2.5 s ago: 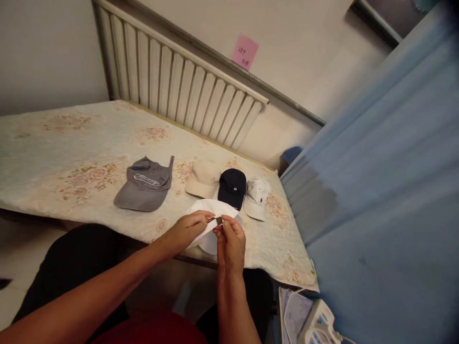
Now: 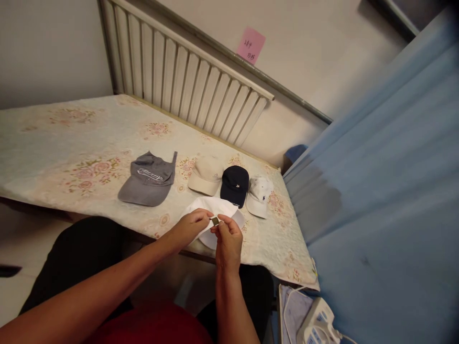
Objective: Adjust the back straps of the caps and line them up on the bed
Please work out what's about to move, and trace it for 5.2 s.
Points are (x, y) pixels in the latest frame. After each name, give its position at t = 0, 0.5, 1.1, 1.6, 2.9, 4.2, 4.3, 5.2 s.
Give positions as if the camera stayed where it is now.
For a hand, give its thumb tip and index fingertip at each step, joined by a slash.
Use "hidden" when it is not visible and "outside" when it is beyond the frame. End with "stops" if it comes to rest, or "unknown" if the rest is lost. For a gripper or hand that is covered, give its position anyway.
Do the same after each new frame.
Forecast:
white baseball cap with CK logo: (213, 213) (212, 214) (211, 216) (209, 217) (208, 219) stops
left hand: (212, 218)/(210, 229) (209, 221)/(209, 229) (207, 223)/(206, 229) (206, 226)/(200, 234) (204, 233)/(202, 236) (201, 234)/(197, 233) (200, 234)/(197, 232) (199, 237)/(197, 229)
right hand: (220, 221)/(220, 216) (217, 225)/(215, 221) (212, 227)/(209, 223) (209, 227)/(216, 222) (207, 231)/(208, 228) (206, 232)/(207, 230) stops

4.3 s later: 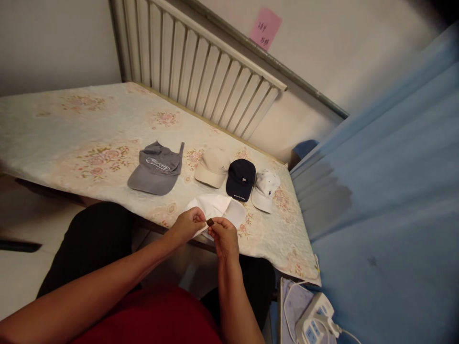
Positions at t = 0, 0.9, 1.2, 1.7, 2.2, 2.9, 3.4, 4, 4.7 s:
white baseball cap with CK logo: (212, 210) (213, 211) (213, 211) (214, 211) (211, 212) (214, 212) (193, 218) stops
left hand: (207, 224)/(203, 222) (205, 227)/(204, 219) (206, 226)/(203, 220) (204, 225)/(204, 221) (185, 228)/(188, 208) (188, 216)/(195, 200) (190, 190)/(199, 178) (189, 191)/(197, 185) (188, 192)/(194, 188)
right hand: (212, 223)/(212, 221) (210, 224)/(211, 223) (212, 221)/(210, 222) (213, 219)/(211, 222) (222, 214)/(220, 218) (235, 205)/(230, 210) (250, 197)/(246, 202) (238, 201)/(236, 205) (234, 197)/(233, 202)

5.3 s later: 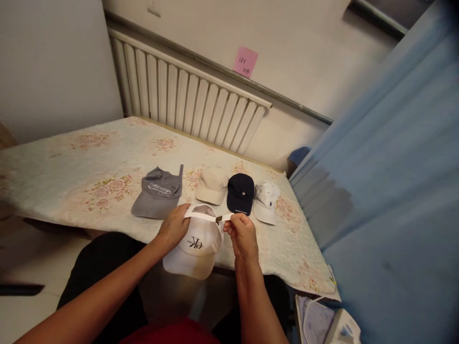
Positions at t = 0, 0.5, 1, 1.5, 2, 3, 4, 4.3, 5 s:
left hand: (187, 216)/(191, 206) (192, 225)/(193, 223) (220, 230)/(215, 228) (217, 227)/(214, 226) (215, 227)/(212, 227) (212, 231)/(209, 231) (210, 224)/(206, 230) (209, 223)/(206, 229) (209, 225)/(204, 226)
right hand: (231, 216)/(232, 220) (230, 216)/(231, 220) (227, 217)/(227, 222) (225, 222)/(227, 226) (222, 234)/(224, 224) (217, 238)/(209, 226) (213, 244)/(211, 233) (215, 243)/(214, 234) (211, 251)/(214, 241)

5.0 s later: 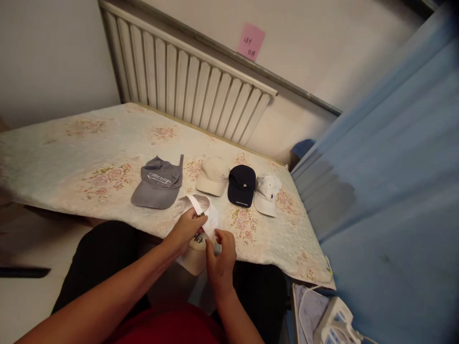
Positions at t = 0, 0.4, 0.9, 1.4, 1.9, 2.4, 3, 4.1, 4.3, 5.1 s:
white baseball cap with CK logo: (195, 231) (196, 231) (195, 232) (201, 220) (204, 220) (216, 222) (221, 212) (214, 216) (215, 216) (201, 229)
left hand: (210, 216)/(205, 217) (210, 218)/(206, 214) (213, 219)/(209, 215) (211, 210)/(210, 197) (209, 204)/(211, 192) (206, 207)/(218, 199) (195, 196)/(201, 196) (189, 193)/(196, 190) (191, 192)/(199, 194) (193, 203)/(197, 206)
right hand: (212, 241)/(215, 232) (212, 243)/(215, 231) (211, 245)/(217, 232) (208, 250)/(205, 243) (196, 271)/(197, 247) (217, 241)/(211, 240) (242, 226)/(243, 224) stops

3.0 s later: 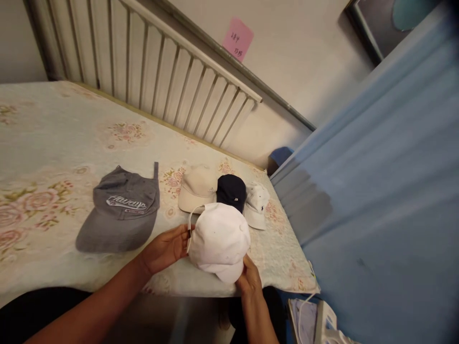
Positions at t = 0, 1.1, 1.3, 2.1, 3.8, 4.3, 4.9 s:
white baseball cap with CK logo: (219, 241) (211, 249) (211, 248) (202, 279) (211, 255) (215, 235) (204, 225)
left hand: (186, 228)/(195, 227) (178, 224)/(188, 220) (180, 223)/(192, 225) (186, 239)/(191, 243) (180, 228)/(188, 232) (186, 235)/(194, 226) (182, 236)/(196, 219)

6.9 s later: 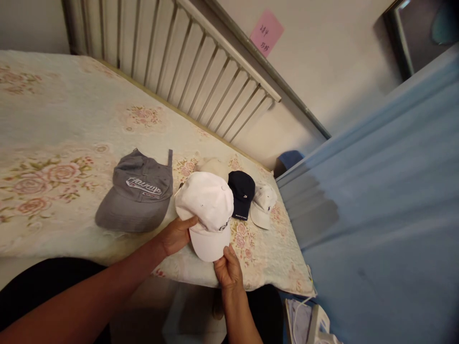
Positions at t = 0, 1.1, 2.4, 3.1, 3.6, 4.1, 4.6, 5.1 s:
white baseball cap with CK logo: (206, 211) (200, 216) (207, 235) (205, 254) stops
left hand: (199, 217)/(206, 209) (194, 240)/(202, 226) (187, 232)/(189, 226) (191, 237)/(190, 232) stops
right hand: (224, 246)/(224, 235) (224, 249)/(222, 233) (235, 254)/(231, 244) stops

